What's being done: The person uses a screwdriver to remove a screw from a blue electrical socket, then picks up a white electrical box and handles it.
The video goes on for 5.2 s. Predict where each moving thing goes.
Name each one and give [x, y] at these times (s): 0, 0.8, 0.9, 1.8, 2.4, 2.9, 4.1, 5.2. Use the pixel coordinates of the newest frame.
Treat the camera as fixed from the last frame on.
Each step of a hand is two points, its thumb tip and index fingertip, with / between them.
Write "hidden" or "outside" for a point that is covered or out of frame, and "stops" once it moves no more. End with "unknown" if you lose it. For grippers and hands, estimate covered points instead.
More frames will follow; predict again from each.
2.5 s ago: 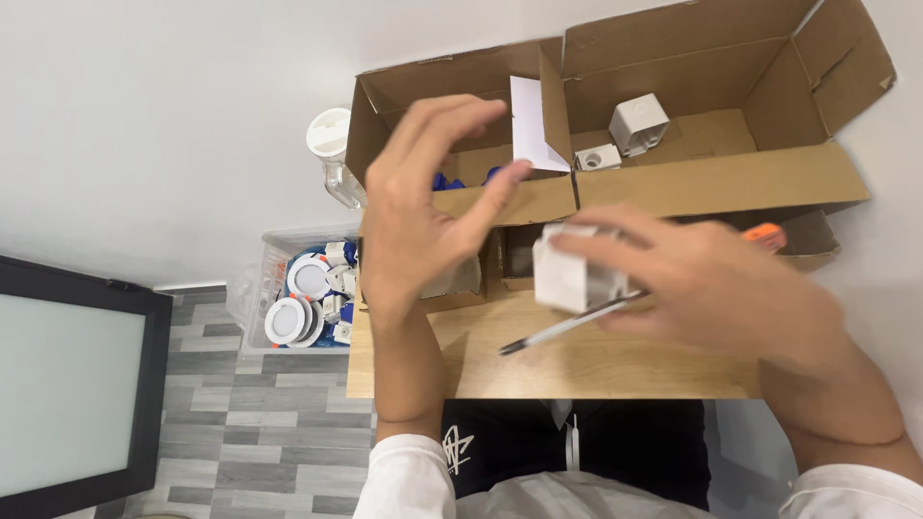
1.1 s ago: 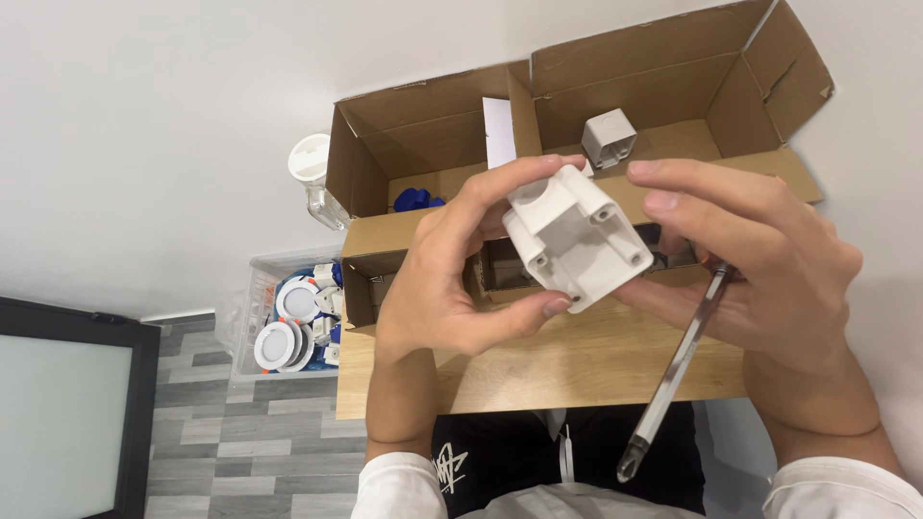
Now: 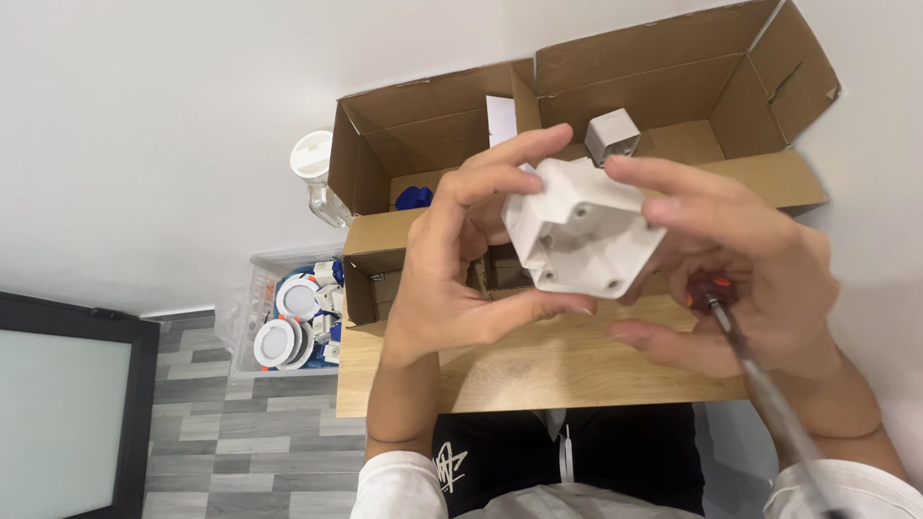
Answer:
screwdriver with red-orange handle: [730, 329] [673, 266] [671, 265] stops
left hand: [586, 306]/[538, 186] [595, 250]/[592, 191] [596, 252]/[593, 194] [583, 241]/[594, 197] [589, 250]/[597, 201] [588, 248]/[597, 201] [581, 244]/[597, 210] [586, 249]/[600, 212]
right hand: [609, 316]/[654, 214] [590, 262]/[590, 168] [590, 264]/[590, 168] [587, 265]/[587, 176] [589, 267]/[590, 178] [590, 270]/[590, 178] [591, 278]/[588, 182] [591, 279]/[590, 186]

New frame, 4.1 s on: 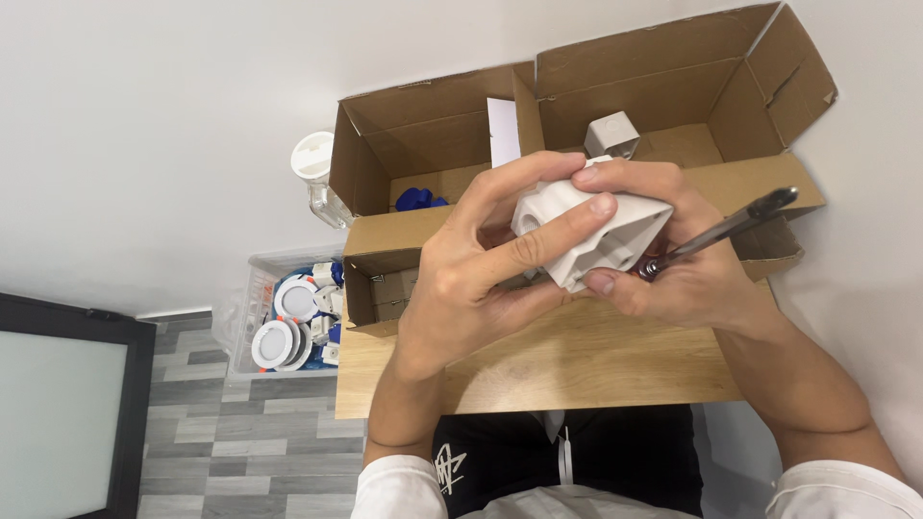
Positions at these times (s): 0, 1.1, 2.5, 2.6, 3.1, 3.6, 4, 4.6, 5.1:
white plastic electrical box: [590, 228] [591, 230] [590, 219] [590, 220] [587, 223] [560, 225] [554, 228] [557, 232] [534, 231]
screwdriver with red-orange handle: [666, 261] [666, 262] [664, 250] [663, 251] [664, 252] [752, 264] [771, 253] [762, 264] [746, 272]
left hand: [582, 245]/[599, 210] [588, 250]/[602, 213] [586, 238]/[601, 198] [584, 236]/[600, 196] [575, 237]/[594, 195] [575, 298]/[538, 191] [582, 300]/[525, 197] [593, 296]/[529, 181] [592, 266]/[550, 187]
right hand: [592, 278]/[590, 183] [592, 280]/[592, 187] [578, 270]/[585, 173] [577, 271]/[585, 172] [580, 269]/[565, 170] [675, 260]/[639, 140] [681, 219]/[652, 220] [648, 244]/[648, 214] [653, 253]/[634, 176]

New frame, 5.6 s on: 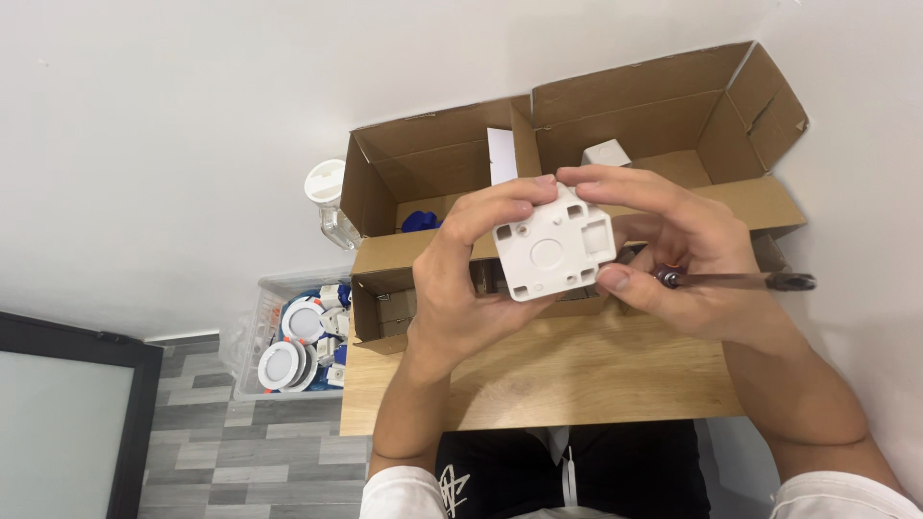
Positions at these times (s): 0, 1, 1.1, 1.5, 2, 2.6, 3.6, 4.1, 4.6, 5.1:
white plastic electrical box: [555, 245] [564, 248] [564, 248] [564, 246] [565, 247] [565, 248] [573, 274] [568, 262] stops
screwdriver with red-orange handle: [687, 280] [686, 286] [684, 284] [686, 283] [687, 283] [686, 283] [700, 297] [693, 291] [688, 294] [689, 297]
left hand: [580, 274]/[526, 213] [571, 253]/[528, 257] [572, 259]/[527, 258] [572, 263]/[518, 264] [575, 265]/[522, 262] [571, 262]/[525, 264] [560, 263]/[517, 298] [546, 241]/[539, 276] [547, 234]/[552, 266] [550, 236]/[547, 270]
right hand: [603, 273]/[587, 193] [598, 280]/[587, 197] [594, 280]/[588, 200] [594, 276]/[589, 203] [594, 277]/[590, 205] [594, 278]/[591, 204] [603, 307]/[594, 231] [598, 301]/[590, 226] stops

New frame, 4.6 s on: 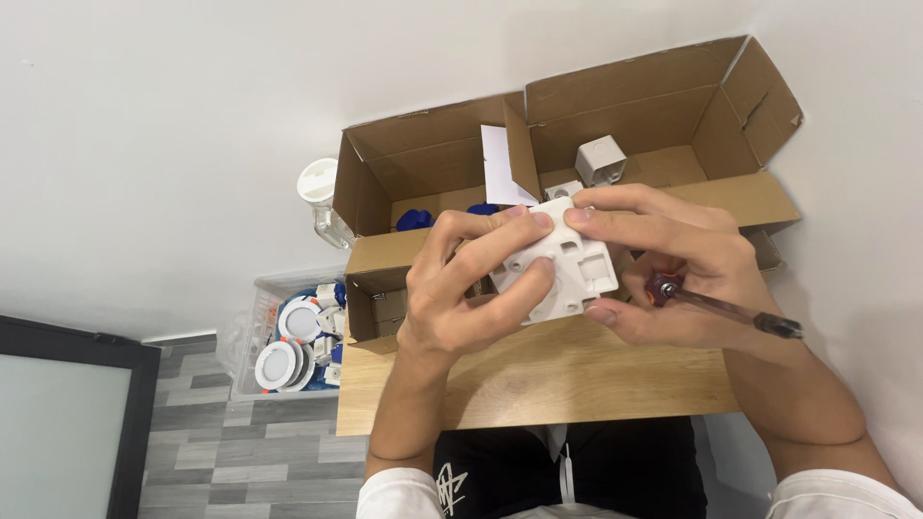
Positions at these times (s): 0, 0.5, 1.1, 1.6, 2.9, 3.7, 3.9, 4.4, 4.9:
screwdriver with red-orange handle: [682, 294] [683, 297] [680, 295] [671, 287] [652, 275] stops
left hand: [539, 234]/[544, 267] [542, 237]/[540, 271] [534, 235]/[542, 269] [544, 234]/[550, 262] [524, 218]/[548, 258] [521, 216]/[547, 256] [518, 215]/[546, 254] [520, 216]/[548, 256] [534, 220]/[548, 255]
right hand: [587, 302]/[580, 229] [585, 305]/[580, 229] [586, 303]/[580, 230] [587, 296]/[579, 223] [581, 287]/[572, 218] [580, 283]/[571, 216] [584, 281]/[570, 214] [581, 289]/[569, 214] [583, 280]/[571, 212]

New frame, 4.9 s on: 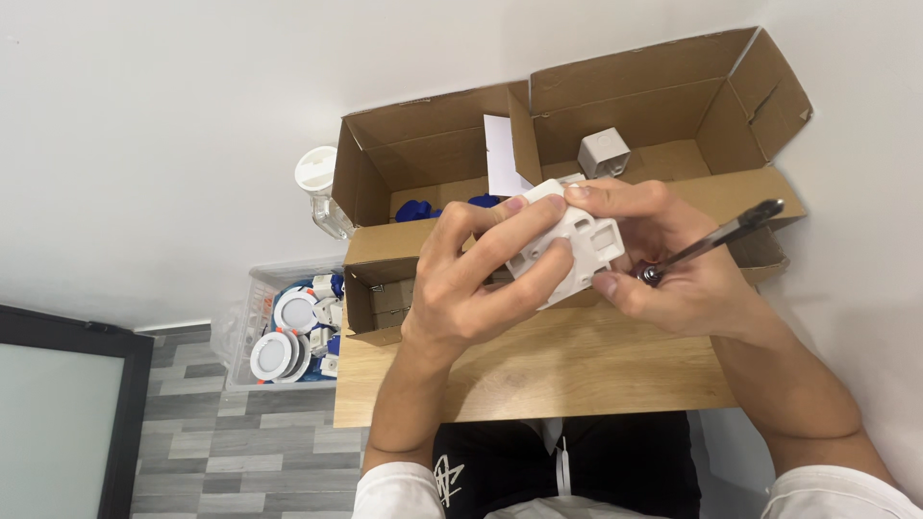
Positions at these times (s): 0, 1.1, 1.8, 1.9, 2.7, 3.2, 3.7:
white plastic electrical box: [564, 242] [542, 208] [581, 144] [591, 129] [566, 171] [566, 171] hidden
screwdriver with red-orange handle: [665, 267] [780, 224] [775, 221] [774, 221] [812, 242] [629, 347] [650, 351]
left hand: [542, 212]/[557, 249] [561, 245]/[529, 192] [588, 181]/[568, 118] [589, 171]/[574, 114] [541, 237]/[528, 208] [331, 362]/[316, 354] [347, 323]/[335, 317]
right hand: [590, 275]/[580, 205] [670, 212]/[675, 217] [669, 193]/[674, 195] [666, 196]/[679, 195] [702, 236]/[718, 189] [612, 348]/[605, 337] [633, 344]/[625, 345]

